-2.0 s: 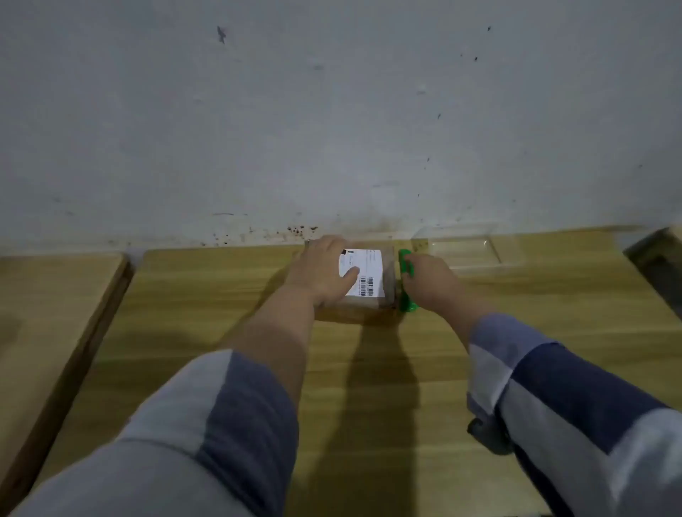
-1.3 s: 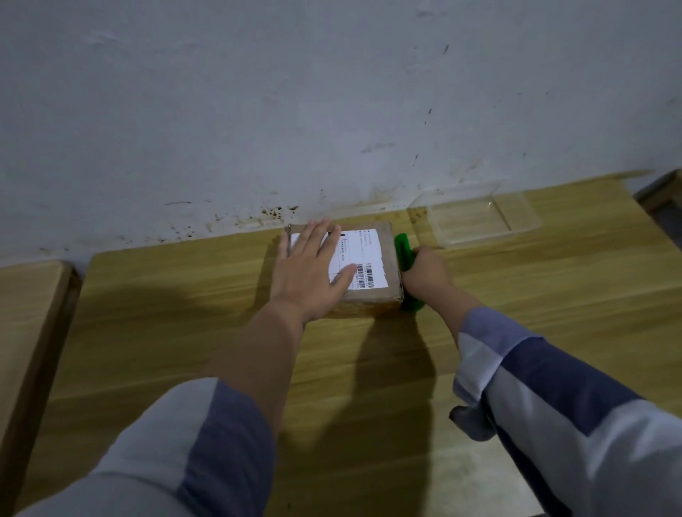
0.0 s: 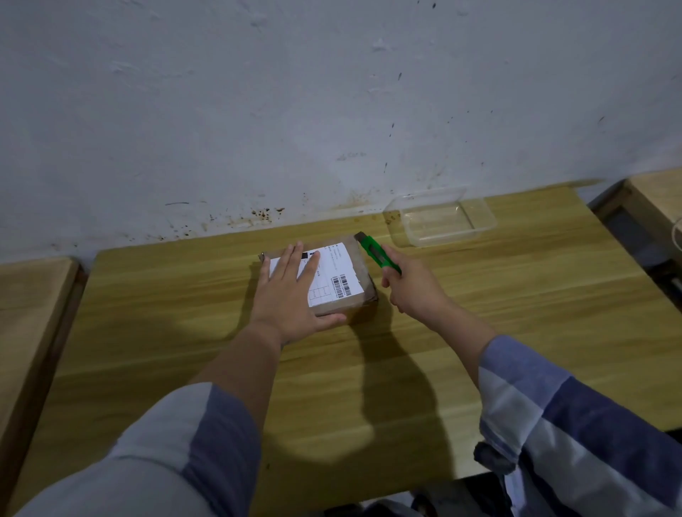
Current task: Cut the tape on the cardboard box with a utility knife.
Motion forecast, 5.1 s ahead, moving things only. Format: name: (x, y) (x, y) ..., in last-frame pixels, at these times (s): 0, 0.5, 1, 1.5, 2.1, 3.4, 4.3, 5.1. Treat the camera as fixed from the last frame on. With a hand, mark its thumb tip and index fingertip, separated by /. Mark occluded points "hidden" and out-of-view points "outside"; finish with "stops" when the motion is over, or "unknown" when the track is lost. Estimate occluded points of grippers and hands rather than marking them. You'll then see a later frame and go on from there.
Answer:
green utility knife: (382, 257) (375, 254) (374, 260) (388, 292) (406, 307) (356, 247) (370, 263) (377, 301)
left hand: (348, 313)/(316, 246) (346, 312)/(315, 246) (343, 312)/(315, 246) (348, 312)/(316, 246) (349, 316)/(315, 248) (311, 272)/(274, 245) (337, 278)/(319, 245) (337, 277)/(317, 245)
right hand: (386, 266)/(381, 239) (381, 262)/(377, 236) (376, 264)/(370, 246) (402, 305)/(383, 271) (415, 319)/(415, 280) (335, 274)/(345, 248) (368, 269)/(369, 247) (381, 309)/(370, 277)

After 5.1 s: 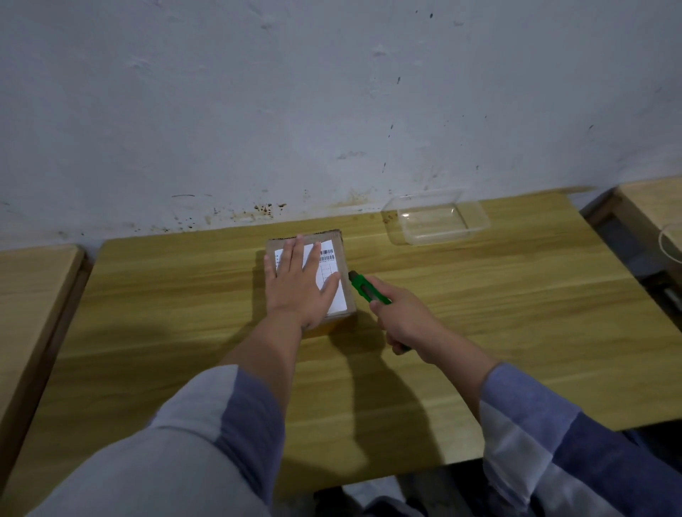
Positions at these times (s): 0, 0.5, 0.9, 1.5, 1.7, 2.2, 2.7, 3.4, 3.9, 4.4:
green utility knife: (372, 293) (381, 334) (360, 320) (313, 327) (307, 323) (321, 320) (345, 317) (422, 296) (384, 257) (363, 228)
left hand: (335, 270)/(316, 239) (335, 271)/(316, 241) (324, 323)/(305, 264) (307, 330)/(287, 271) (307, 330)/(286, 272) (306, 331)/(287, 271) (337, 328)/(314, 261) (334, 284)/(314, 249) (335, 278)/(316, 241) (335, 277)/(314, 240)
right hand: (376, 300)/(366, 270) (385, 339)/(371, 302) (373, 326)/(364, 299) (345, 323)/(328, 310) (341, 319)/(324, 305) (369, 303)/(331, 285) (388, 305)/(352, 285) (426, 303)/(427, 270) (379, 264)/(389, 251) (362, 233)/(364, 223)

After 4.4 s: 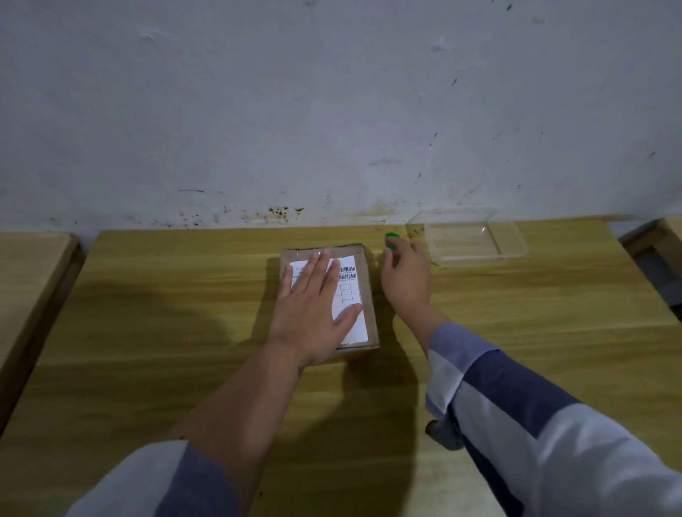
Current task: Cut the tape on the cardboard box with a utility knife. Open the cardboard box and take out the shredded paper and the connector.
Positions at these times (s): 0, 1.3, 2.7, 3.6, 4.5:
cardboard box with white label: (328, 298) (340, 370) (346, 418) (352, 405) (344, 365)
left hand: (356, 299)/(335, 254) (355, 415)/(260, 340) (326, 471)/(266, 405) (283, 364)/(253, 309) (271, 280)/(261, 250)
right hand: (387, 248)/(389, 236) (394, 376)/(404, 348) (366, 449)/(370, 407) (438, 329)/(431, 274) (408, 271)/(407, 241)

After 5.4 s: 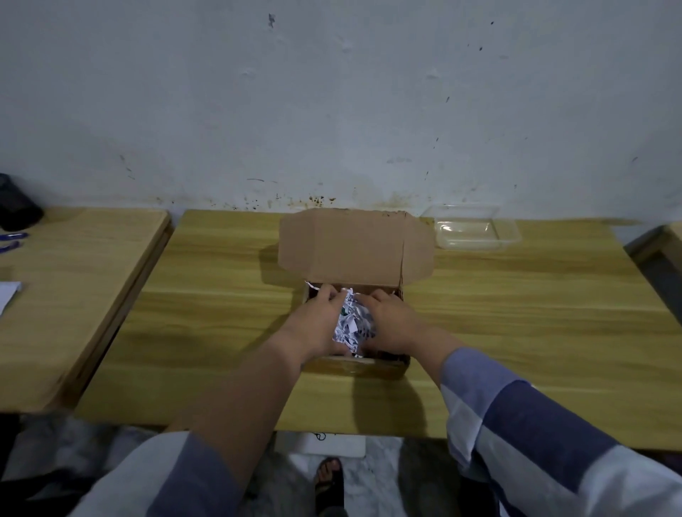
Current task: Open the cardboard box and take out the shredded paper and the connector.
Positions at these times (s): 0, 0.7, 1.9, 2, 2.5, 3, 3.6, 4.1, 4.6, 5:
bunch of white shredded paper: (353, 323) (351, 326) (456, 240) (501, 238) (568, 321) (589, 318) (617, 325) (606, 333) (622, 343) (622, 343)
left hand: (350, 351)/(346, 286) (332, 344)/(340, 299) (432, 269)/(435, 233) (468, 267)/(467, 228) (525, 343)/(523, 299) (541, 351)/(544, 309) (535, 344)/(540, 314) (506, 339)/(501, 310) (508, 351)/(500, 307) (505, 353)/(497, 310)
right hand: (357, 345)/(355, 292) (353, 347)/(355, 300) (459, 275)/(451, 220) (501, 271)/(492, 219) (548, 351)/(546, 307) (561, 335)/(548, 313) (590, 323)/(580, 311) (593, 329)/(586, 323) (552, 309)/(539, 295) (567, 335)/(549, 304)

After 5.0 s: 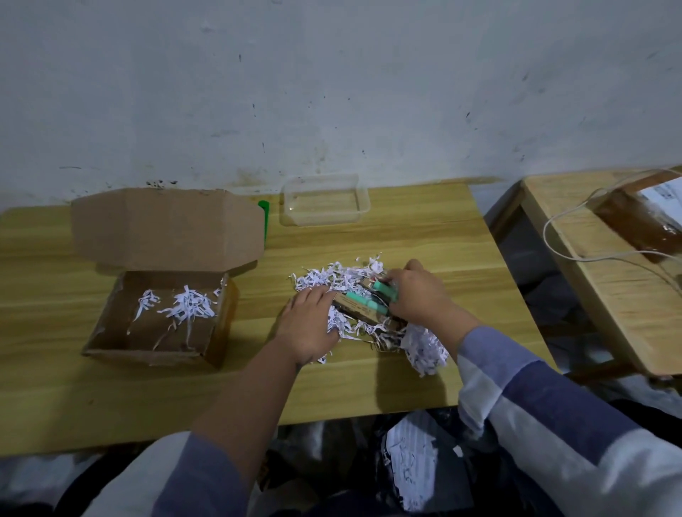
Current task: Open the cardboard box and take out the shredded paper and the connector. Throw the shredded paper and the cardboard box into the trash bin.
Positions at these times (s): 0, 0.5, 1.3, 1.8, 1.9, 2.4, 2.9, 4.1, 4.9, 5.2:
bunch of white shredded paper: (364, 314) (364, 314) (364, 314) (364, 314) (364, 314) (364, 314) (364, 314) (364, 314) (385, 319) (386, 320)
mint green and brown connector: (383, 290) (378, 266) (441, 261) (453, 265) stops
mint green and brown connector: (360, 306) (360, 306) (360, 306) (360, 306) (360, 306) (360, 301) (389, 259) (437, 262) (439, 267) (439, 267)
left hand: (338, 329)/(336, 286) (339, 327)/(335, 287) (337, 330)/(335, 285) (339, 331)/(336, 287) (339, 331)/(337, 287) (337, 329)/(335, 287) (349, 328)/(346, 286) (375, 323)/(366, 278) (361, 327)/(355, 287) (368, 329)/(355, 292)
right hand: (394, 303)/(384, 274) (383, 268)/(383, 245) (424, 278)/(450, 255) (420, 301)/(417, 295) (405, 297)/(402, 286) (364, 308)/(370, 296) (374, 263)/(399, 259) (450, 276)/(446, 269) (387, 283)/(374, 261) (385, 279)/(383, 271)

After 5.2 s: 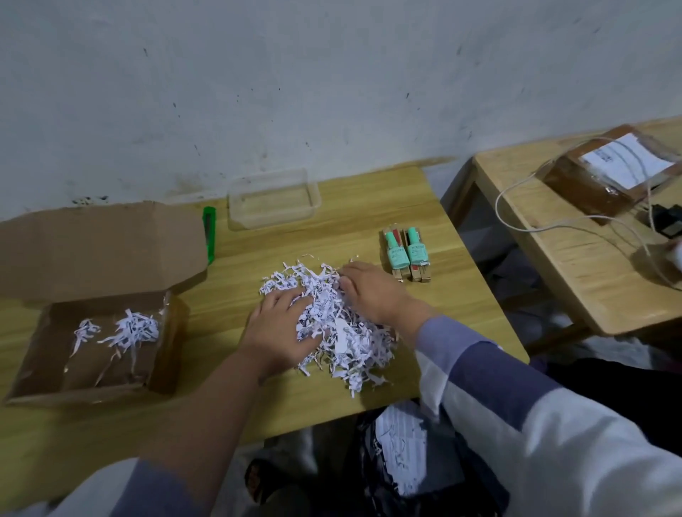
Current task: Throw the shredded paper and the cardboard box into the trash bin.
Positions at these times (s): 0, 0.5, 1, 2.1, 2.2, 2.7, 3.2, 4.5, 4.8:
bunch of white shredded paper: (334, 323) (326, 316) (335, 309) (441, 457) (429, 458) (404, 447) stops
small white paper scraps: hidden hidden (378, 329) (378, 329) (378, 329) (378, 329) (378, 329) (332, 304) (335, 305)
left hand: (326, 332)/(312, 293) (332, 357)/(311, 275) (322, 329)/(323, 288) (449, 485)/(454, 444) (436, 484)/(442, 445) (410, 466)/(418, 464) (440, 475)/(454, 462) (321, 297)/(292, 262) (332, 302)/(328, 275)
right hand: (339, 276)/(339, 267) (340, 358)/(342, 274) (355, 319)/(347, 297) (466, 502)/(484, 461) (451, 491)/(471, 455) (440, 484)/(433, 473) (469, 494)/(466, 468) (352, 299)/(354, 268) (360, 291)/(350, 272)

